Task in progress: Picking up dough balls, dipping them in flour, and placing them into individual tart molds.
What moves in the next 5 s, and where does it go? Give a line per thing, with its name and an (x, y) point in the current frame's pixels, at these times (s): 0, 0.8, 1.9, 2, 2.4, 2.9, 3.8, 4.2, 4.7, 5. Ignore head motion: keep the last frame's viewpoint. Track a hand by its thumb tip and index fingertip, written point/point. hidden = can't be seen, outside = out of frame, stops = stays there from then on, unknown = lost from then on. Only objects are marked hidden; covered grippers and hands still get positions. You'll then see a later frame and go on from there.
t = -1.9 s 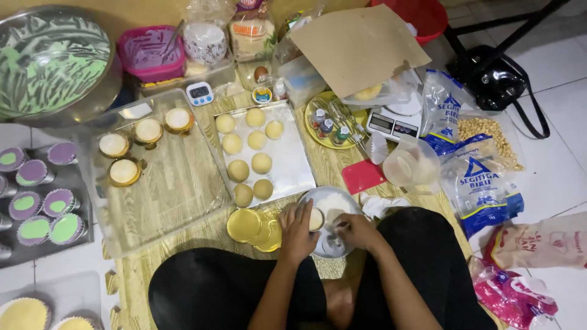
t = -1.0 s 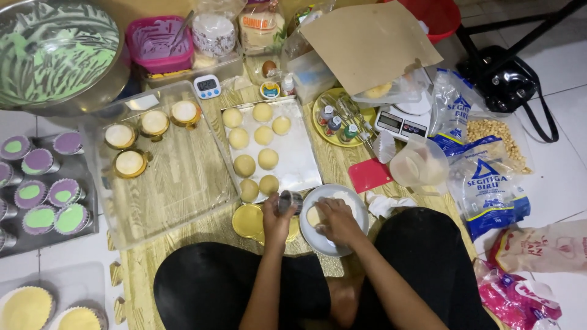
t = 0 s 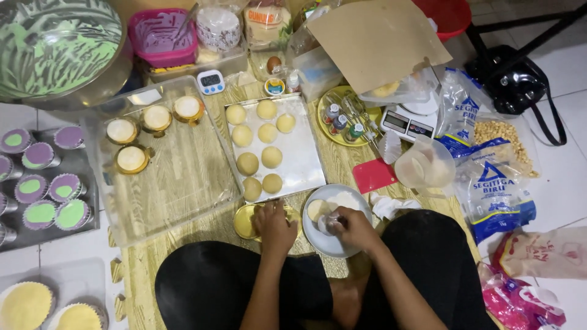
round gold tart base: (247, 221) (247, 221) (247, 221) (247, 221) (247, 221) (247, 221) (244, 212) (250, 210) (273, 208) (283, 209)
metal ring mold: (283, 215) hidden hidden hidden hidden hidden (277, 228) stops
small metal press cup: (330, 223) (319, 211) (317, 211) (316, 210) (317, 211) (325, 208) (331, 224) (334, 240) stops
left hand: (296, 225)/(281, 203) (296, 220)/(284, 204) (297, 221)/(284, 206) (297, 221)/(285, 206) (298, 222)/(286, 207) (298, 221)/(285, 206) (265, 215)/(260, 208) (266, 220)/(238, 215) (265, 216)/(262, 213) (277, 217)/(274, 212)
right hand: (333, 224)/(331, 217) (325, 215)/(318, 207) (324, 221)/(316, 207) (327, 217)/(318, 205) (324, 215)/(317, 206) (330, 207)/(327, 202) (334, 226)/(331, 222) (322, 220)/(323, 197) (318, 225)/(320, 203) (318, 222)/(316, 211)

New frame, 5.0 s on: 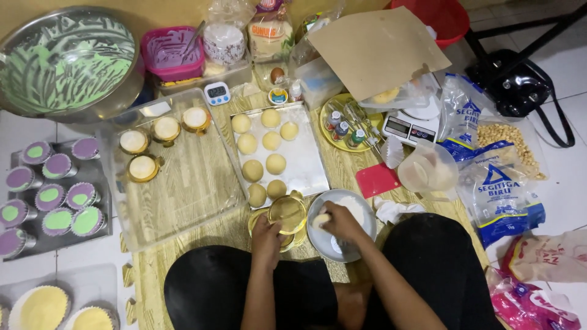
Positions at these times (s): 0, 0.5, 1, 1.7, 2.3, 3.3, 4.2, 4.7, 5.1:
flattened dough piece: (321, 220) (322, 217) (312, 219) (268, 207) (202, 170) (180, 153) (173, 152) stops
round gold tart base: (287, 215) (312, 220) (312, 220) (268, 209) (202, 172) (181, 154) (174, 153) stops
left hand: (281, 222)/(278, 217) (297, 221)/(302, 213) (292, 220)/(297, 214) (250, 213)/(257, 205) (166, 191)/(169, 183) (165, 180)/(169, 172) (182, 175)/(186, 170) (219, 185)/(218, 180) (280, 227)/(282, 217)
right hand: (321, 226)/(319, 216) (319, 218)/(319, 205) (334, 205)/(330, 196) (289, 207)/(288, 199) (223, 174)/(226, 169) (205, 156)/(204, 152) (218, 174)/(218, 166) (294, 212)/(294, 208) (299, 230)/(298, 211)

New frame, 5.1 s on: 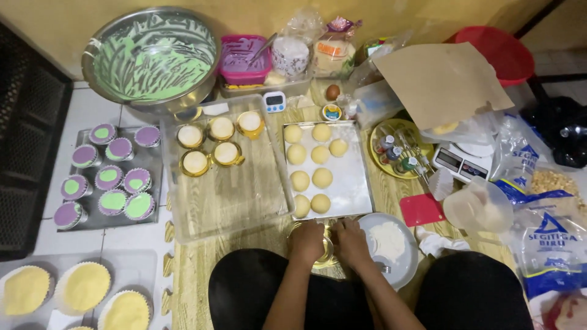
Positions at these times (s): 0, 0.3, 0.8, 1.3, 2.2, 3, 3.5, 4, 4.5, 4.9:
dough ball: (321, 204) (321, 204) (319, 200) (321, 205) (387, 239) (384, 239) (385, 239) (381, 235) (382, 235) (378, 238)
round gold tart base: hidden hidden hidden hidden (321, 222) (339, 243) (336, 242) (341, 239) stops
left hand: (319, 242)/(321, 232) (298, 231)/(298, 234) (296, 224)/(293, 226) (298, 225)/(296, 226) (305, 217)/(307, 203) (325, 240)/(324, 232) (321, 238)/(321, 231) (325, 240)/(324, 235) stops
right hand: (336, 248)/(336, 228) (332, 217)/(332, 208) (314, 204)/(322, 192) (314, 214)/(320, 202) (397, 241)/(402, 226) (378, 249)/(387, 234) (381, 240)/(386, 230) (396, 235)/(397, 226) (384, 243)/(386, 230) (390, 240)/(390, 228)

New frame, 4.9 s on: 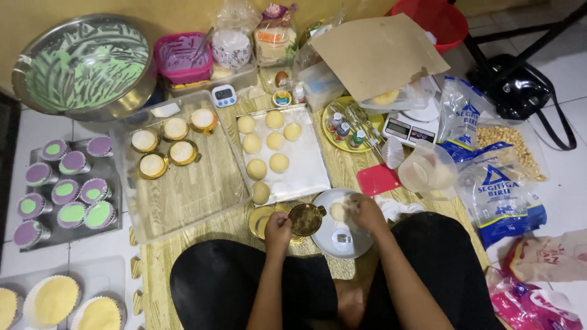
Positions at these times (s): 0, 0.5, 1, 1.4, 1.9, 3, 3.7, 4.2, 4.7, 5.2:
small metal press cup: (343, 239) (343, 239) (343, 239) (343, 239) (343, 239) (343, 239) (343, 239) (341, 235) (340, 209) (330, 212)
dough ball: (338, 212) (341, 211) (343, 212) (342, 212) (344, 209) (318, 220) (321, 218) (321, 218) (321, 218) (322, 223)
round gold tart base: (305, 219) (304, 220) (305, 220) (308, 220) (307, 220) (290, 241) (280, 243) stops
left hand: (289, 221)/(289, 218) (288, 221)/(288, 217) (289, 221)/(289, 218) (294, 223)/(293, 219) (296, 226)/(291, 216) (281, 223)/(279, 221) (319, 229)/(323, 223) (325, 236)/(310, 208) (326, 235)/(318, 209) (330, 236)/(320, 202)
right hand: (348, 212)/(349, 200) (343, 219)/(344, 202) (342, 217)/(346, 204) (339, 220)/(341, 201) (342, 213)/(345, 202) (323, 230)/(312, 211) (342, 202)/(344, 198) (344, 246)/(343, 235) (345, 209)/(344, 204) (338, 213)/(337, 206)

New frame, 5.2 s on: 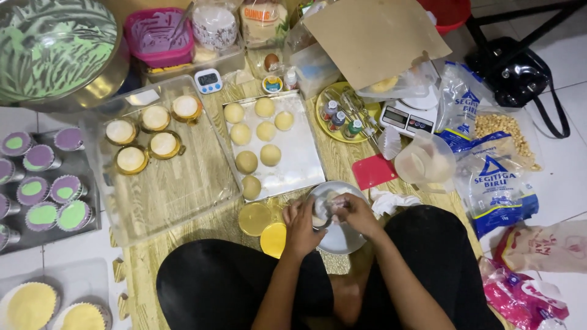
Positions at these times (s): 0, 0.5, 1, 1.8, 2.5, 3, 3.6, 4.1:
small metal press cup: (326, 207) (319, 217) stops
right hand: (334, 208)/(332, 201) (322, 219)/(318, 216) stops

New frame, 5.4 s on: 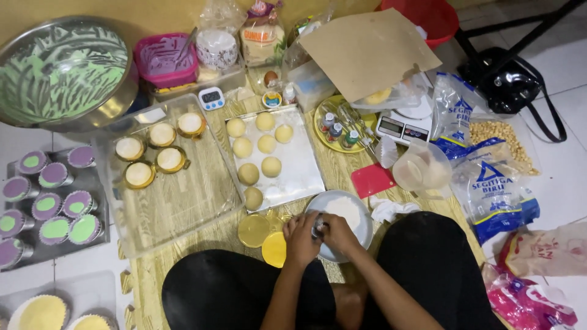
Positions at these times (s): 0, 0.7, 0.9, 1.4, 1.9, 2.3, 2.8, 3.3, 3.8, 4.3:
small metal press cup: (319, 227) (319, 227) (319, 226) (319, 226) (319, 227) (355, 203) (321, 225) stops
right hand: (320, 227)/(315, 225) (322, 230)/(317, 225) (322, 228)/(318, 226) (321, 228)/(317, 226) (321, 227)/(316, 224) (358, 203)/(354, 199) (324, 229)/(321, 226) (324, 229)/(321, 227) (317, 230)/(315, 225) (318, 231)/(315, 222)

